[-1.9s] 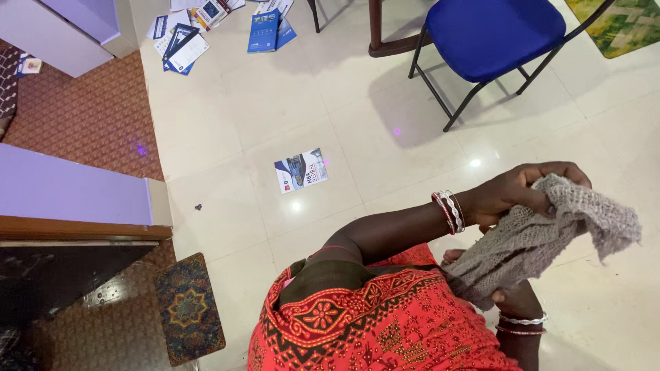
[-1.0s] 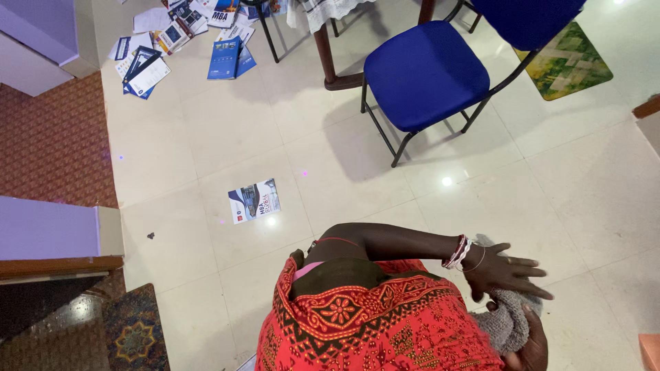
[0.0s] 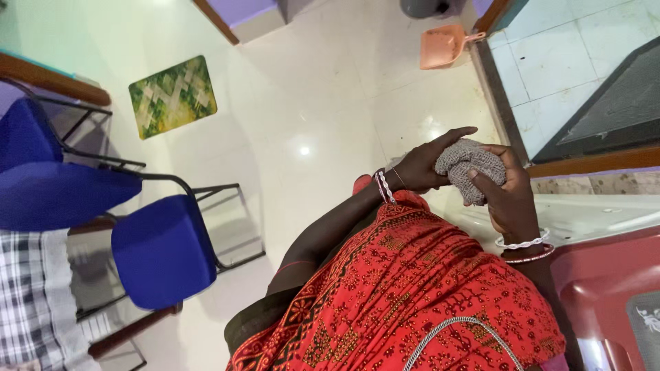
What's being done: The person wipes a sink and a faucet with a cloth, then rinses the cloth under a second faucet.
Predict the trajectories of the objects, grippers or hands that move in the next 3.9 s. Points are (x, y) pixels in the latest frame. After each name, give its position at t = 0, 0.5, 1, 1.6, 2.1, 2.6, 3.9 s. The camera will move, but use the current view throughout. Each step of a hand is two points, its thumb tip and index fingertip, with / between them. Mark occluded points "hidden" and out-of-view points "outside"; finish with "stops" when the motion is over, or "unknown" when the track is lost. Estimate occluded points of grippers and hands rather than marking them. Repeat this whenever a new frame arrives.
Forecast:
grey-beige knitted cloth: (470, 169) (484, 93) (631, 33) outside outside outside outside
left hand: (464, 183)/(476, 127) (488, 89)/(503, 77) (605, 64)/(625, 57) (647, 42)/outside outside outside outside
right hand: (468, 174)/(478, 148) (509, 114)/(570, 50) (652, 3)/outside outside outside outside outside

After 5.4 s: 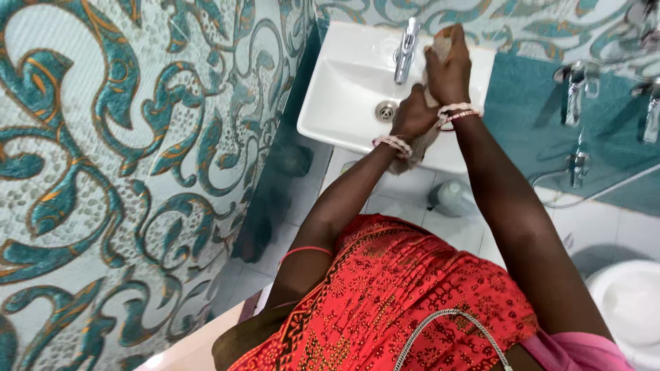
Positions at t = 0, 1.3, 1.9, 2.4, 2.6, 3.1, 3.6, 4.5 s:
grey-beige knitted cloth: (429, 103) (463, 132) (444, 116) (432, 120) (432, 123) (431, 121) (422, 107) (441, 82)
left hand: (449, 107)/(426, 95) (471, 97)/(484, 103) (463, 90)/(461, 82) (459, 91)/(435, 72) (452, 90)/(432, 72) (446, 100)/(436, 91) (443, 97)/(451, 92) (417, 81)/(435, 35)
right hand: (432, 48)/(446, 33) (508, 33)/(478, 68) (440, 30)/(443, 53) (431, 36)/(437, 59) (430, 41)/(440, 62) (427, 55)/(434, 66) (445, 68)/(421, 48) (459, 115)/(461, 106)

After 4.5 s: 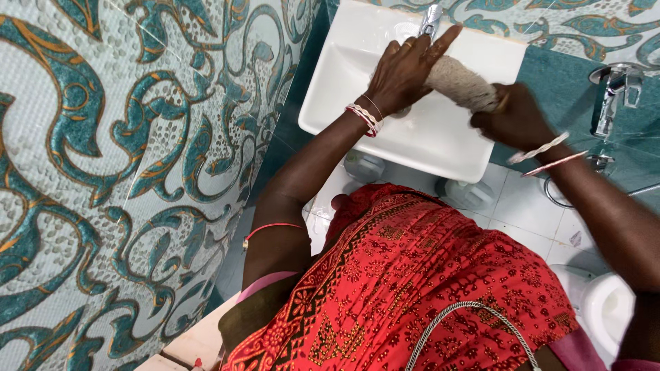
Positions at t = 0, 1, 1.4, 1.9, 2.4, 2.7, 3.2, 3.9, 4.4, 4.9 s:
grey-beige knitted cloth: (457, 82) (437, 59) (458, 64) (496, 110) (479, 66) (470, 73) (447, 99) (437, 92) (453, 66) (458, 94)
left hand: (429, 78)/(454, 30) (443, 79)/(473, 55) (482, 82)/(490, 61) (501, 125)/(535, 116) (467, 101)/(468, 45) (435, 80)/(447, 20) (441, 56)/(445, 14) (452, 75)/(449, 49) (466, 86)/(454, 57) (430, 73)/(411, 35)
right hand: (473, 121)/(476, 111) (415, 53)/(407, 53) (537, 66)/(544, 51) (500, 36)/(539, 8) (532, 47)/(541, 31) (471, 107)/(480, 94) (430, 114)/(426, 122) (432, 70)/(422, 85) (463, 35)/(444, 47) (470, 96)/(444, 111)

